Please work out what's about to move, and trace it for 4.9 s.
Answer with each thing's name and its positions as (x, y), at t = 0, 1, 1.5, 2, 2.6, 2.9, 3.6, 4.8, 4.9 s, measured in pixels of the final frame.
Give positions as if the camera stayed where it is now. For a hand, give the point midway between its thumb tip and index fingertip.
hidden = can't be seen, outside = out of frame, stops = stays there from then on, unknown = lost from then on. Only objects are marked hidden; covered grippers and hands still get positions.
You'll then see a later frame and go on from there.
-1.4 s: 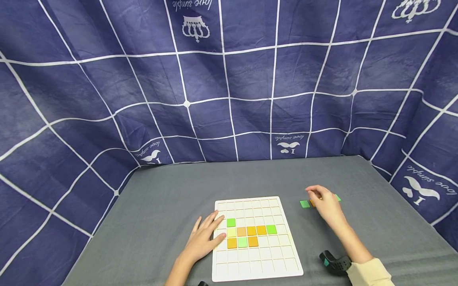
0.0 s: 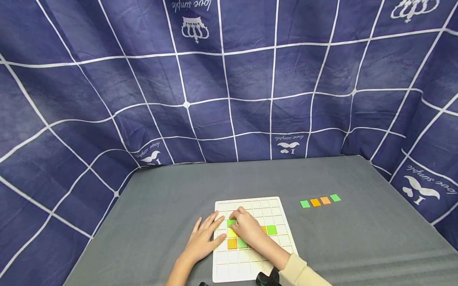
lime green square tile: (230, 223) (231, 222) (249, 213) (298, 204) (344, 196) stops
right hand: (227, 226) (229, 222) (249, 212) (298, 201) (347, 194) (351, 195) (349, 193) (323, 195) (316, 199)

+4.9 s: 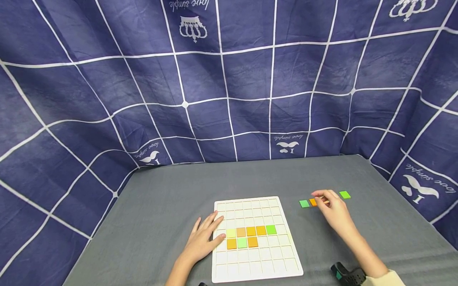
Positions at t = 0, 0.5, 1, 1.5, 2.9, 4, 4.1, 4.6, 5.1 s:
lime green square tile: (270, 230) (270, 230) (270, 230) (271, 229) (297, 215) (310, 217) stops
right hand: (315, 199) (276, 223) (269, 232) (269, 233) (297, 217) (310, 217) (310, 217) (308, 211) (283, 220)

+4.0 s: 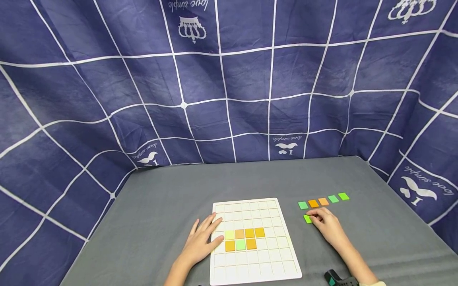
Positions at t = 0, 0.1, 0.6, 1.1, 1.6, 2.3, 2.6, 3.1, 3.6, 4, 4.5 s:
orange square tile: (259, 232) (259, 232) (259, 232) (259, 232) (259, 232) (259, 232) (259, 232) (259, 232) (261, 231) (281, 222) (317, 213)
right hand: (309, 219) (309, 219) (307, 213) (282, 222) (257, 229) (257, 234) (258, 235) (259, 234) (260, 232) (280, 221) (318, 212)

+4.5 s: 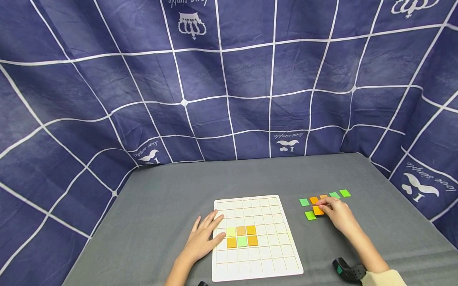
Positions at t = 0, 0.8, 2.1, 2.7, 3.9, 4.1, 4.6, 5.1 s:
orange square tile: (251, 230) (251, 230) (251, 230) (251, 230) (250, 230) (251, 229) (279, 217) (323, 206)
right hand: (319, 210) (321, 212) (268, 224) (249, 232) (249, 232) (250, 231) (279, 217) (325, 204)

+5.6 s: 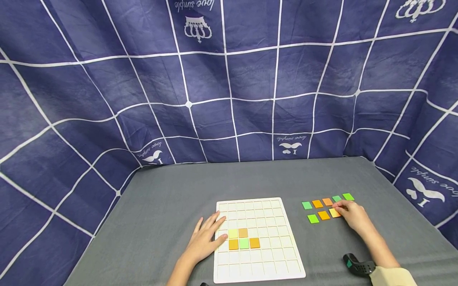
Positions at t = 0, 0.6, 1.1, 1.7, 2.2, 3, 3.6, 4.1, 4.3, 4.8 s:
peach square tile: (243, 233) (243, 233) (243, 233) (243, 233) (243, 233) (243, 233) (243, 232) (245, 230) (254, 223) (305, 210)
right hand: (337, 211) (334, 209) (305, 210) (257, 227) (243, 234) (242, 236) (242, 235) (243, 231) (253, 224) (308, 209)

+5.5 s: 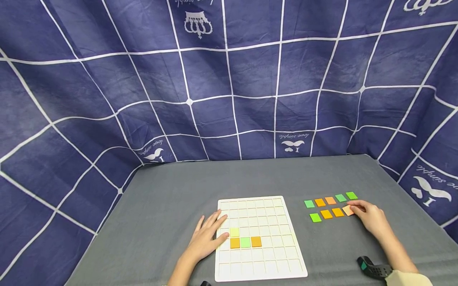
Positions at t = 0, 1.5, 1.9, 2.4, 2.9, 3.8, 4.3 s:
right hand: (351, 207) (336, 211) (302, 220) (252, 231) (231, 237) (231, 234) (235, 233)

